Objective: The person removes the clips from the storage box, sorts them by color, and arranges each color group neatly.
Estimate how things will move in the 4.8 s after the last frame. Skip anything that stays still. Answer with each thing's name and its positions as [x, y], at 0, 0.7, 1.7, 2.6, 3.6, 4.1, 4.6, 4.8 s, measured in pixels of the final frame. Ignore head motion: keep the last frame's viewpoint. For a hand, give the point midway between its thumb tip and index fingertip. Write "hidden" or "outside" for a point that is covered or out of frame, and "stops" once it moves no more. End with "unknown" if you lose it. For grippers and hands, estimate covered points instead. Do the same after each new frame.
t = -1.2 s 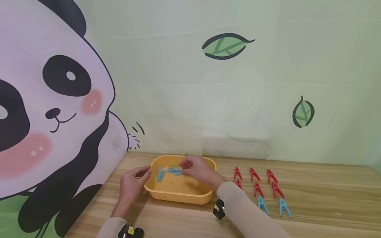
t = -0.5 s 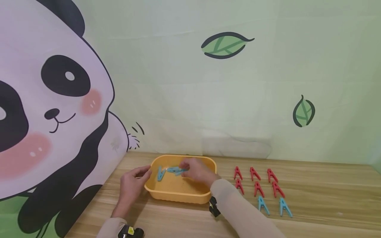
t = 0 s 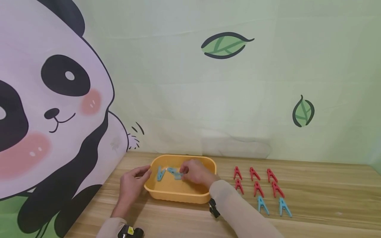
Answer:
blue plastic clip: [179, 176] [178, 173] [195, 172] [223, 186] [234, 209] [237, 223] stops
right hand: [180, 172] [179, 169] [194, 169] [220, 181] [229, 202] [232, 214] [235, 210] [235, 212]

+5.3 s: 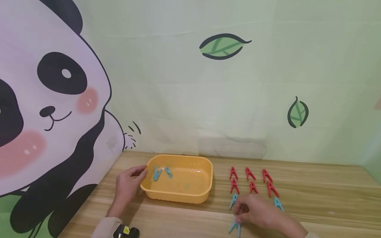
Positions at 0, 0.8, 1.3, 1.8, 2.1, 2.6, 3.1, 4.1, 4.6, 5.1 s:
right hand: [229, 210] [228, 209] [228, 208] [231, 199] [229, 188] [203, 172] [180, 166] [168, 168] [168, 170] [171, 171]

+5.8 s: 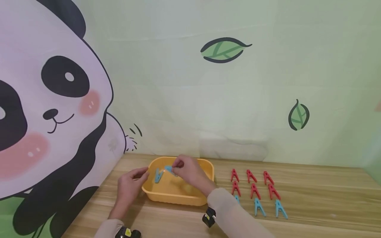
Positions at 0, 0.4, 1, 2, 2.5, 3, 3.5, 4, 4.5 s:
blue plastic clip: [170, 170] [177, 169] [197, 175] [226, 186] [237, 192] [248, 202] [257, 215] [260, 227] [261, 227]
right hand: [172, 165] [178, 165] [197, 170] [224, 179] [234, 186] [242, 193] [251, 205] [253, 215] [254, 217]

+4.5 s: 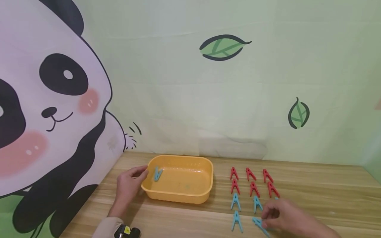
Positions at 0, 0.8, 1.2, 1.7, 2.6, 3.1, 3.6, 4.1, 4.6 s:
right hand: [253, 215] [256, 216] [255, 217] [254, 213] [238, 186] [203, 175] [176, 172] [166, 169] [161, 171]

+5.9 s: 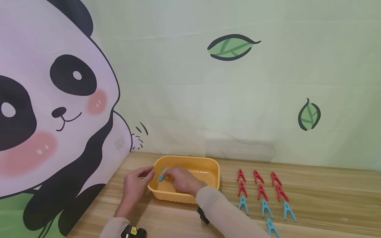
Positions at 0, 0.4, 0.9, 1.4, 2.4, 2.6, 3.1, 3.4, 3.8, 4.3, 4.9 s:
blue plastic clip: [163, 175] [162, 177] [168, 181] [168, 182] [172, 174] [174, 173] [176, 170] [184, 173] [204, 179] [228, 184] [255, 195]
right hand: [168, 175] [167, 173] [168, 174] [169, 176] [171, 172] [171, 171] [174, 169] [181, 172] [199, 176] [220, 181] [246, 191]

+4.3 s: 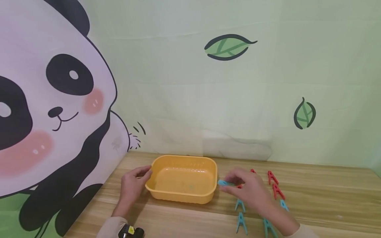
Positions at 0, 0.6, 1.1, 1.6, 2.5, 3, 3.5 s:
blue plastic clip: [225, 183] [252, 193] [267, 203] [280, 217] [289, 228] [291, 227] hidden
right hand: [218, 180] [243, 189] [256, 198] [269, 210] [276, 220] [280, 220] unknown

